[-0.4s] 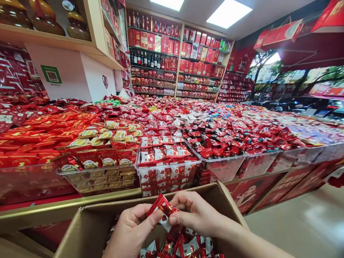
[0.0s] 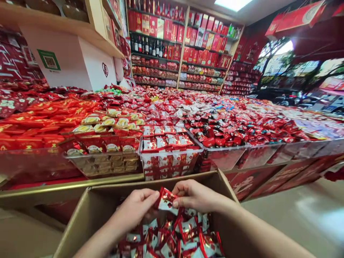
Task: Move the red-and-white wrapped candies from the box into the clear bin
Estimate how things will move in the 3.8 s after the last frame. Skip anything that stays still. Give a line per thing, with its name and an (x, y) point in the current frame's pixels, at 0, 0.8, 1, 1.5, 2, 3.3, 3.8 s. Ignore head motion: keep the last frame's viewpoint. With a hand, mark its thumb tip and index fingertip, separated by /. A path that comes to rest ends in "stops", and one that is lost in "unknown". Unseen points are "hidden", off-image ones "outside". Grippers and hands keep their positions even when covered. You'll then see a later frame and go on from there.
red-and-white wrapped candy: (168, 201) (177, 205) (177, 204) (172, 209) hidden hidden hidden
red-and-white wrapped candy: hidden hidden (162, 223) (157, 206) (165, 207) (147, 140) (149, 145)
left hand: (158, 194)/(162, 201) (145, 212)/(144, 209) (157, 214)/(159, 202) (159, 199)/(160, 189) (162, 197)/(162, 187) (156, 194)/(156, 197) (159, 202)/(159, 201)
right hand: (172, 207)/(173, 203) (183, 220)/(183, 212) (175, 226)/(170, 201) (177, 220)/(176, 204) (176, 209)/(171, 205) (152, 143)/(154, 140) (148, 146)/(149, 145)

